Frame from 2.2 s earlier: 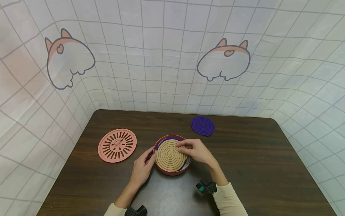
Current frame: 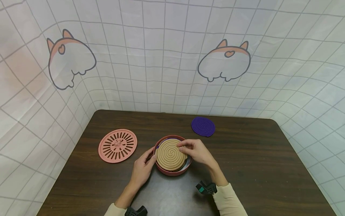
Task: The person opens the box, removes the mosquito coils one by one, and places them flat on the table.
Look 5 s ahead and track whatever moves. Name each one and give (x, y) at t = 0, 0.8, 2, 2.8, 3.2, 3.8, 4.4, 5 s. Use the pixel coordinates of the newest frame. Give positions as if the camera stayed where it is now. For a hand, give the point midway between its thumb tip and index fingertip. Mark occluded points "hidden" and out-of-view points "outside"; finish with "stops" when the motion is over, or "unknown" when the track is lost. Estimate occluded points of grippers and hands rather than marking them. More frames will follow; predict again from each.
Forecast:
tan mosquito coil: (171, 154) (173, 153) (184, 142) (193, 135) (198, 134) (209, 130) (217, 128) (224, 130)
right hand: (178, 146) (179, 145) (192, 137) (200, 132) (205, 130) (215, 128) (222, 128) (228, 130)

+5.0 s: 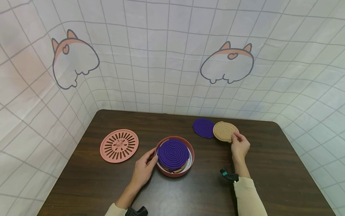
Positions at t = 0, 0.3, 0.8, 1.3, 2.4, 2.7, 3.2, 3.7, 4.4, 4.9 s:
right hand: (230, 132) (232, 133) (234, 133) (231, 132) (229, 134) (230, 134) (228, 129) (225, 128) (222, 128) (219, 129)

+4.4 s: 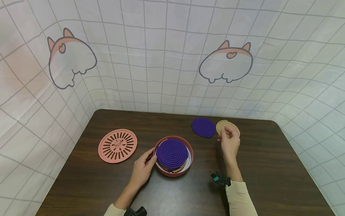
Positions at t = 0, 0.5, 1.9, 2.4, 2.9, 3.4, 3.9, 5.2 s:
right hand: (221, 128) (217, 128) (213, 131) (213, 130) (211, 128) (206, 128) (200, 129) (185, 138)

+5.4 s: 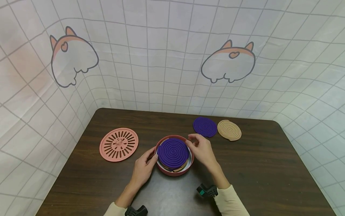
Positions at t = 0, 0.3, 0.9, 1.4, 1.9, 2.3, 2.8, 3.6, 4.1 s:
right hand: (186, 138) (185, 140) (185, 141) (185, 141) (184, 141) (183, 143) (181, 145) (179, 144) (177, 149)

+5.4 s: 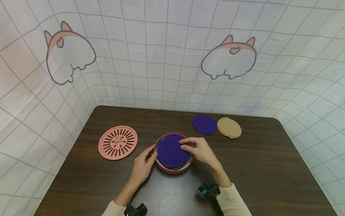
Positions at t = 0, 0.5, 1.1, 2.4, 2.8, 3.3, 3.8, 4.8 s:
purple mosquito coil: (173, 151) (173, 150) (173, 151) (184, 139) (190, 134) (198, 129) (209, 126) (228, 123)
right hand: (180, 144) (180, 144) (179, 143) (192, 134) (198, 131) (206, 127) (216, 124) (234, 122)

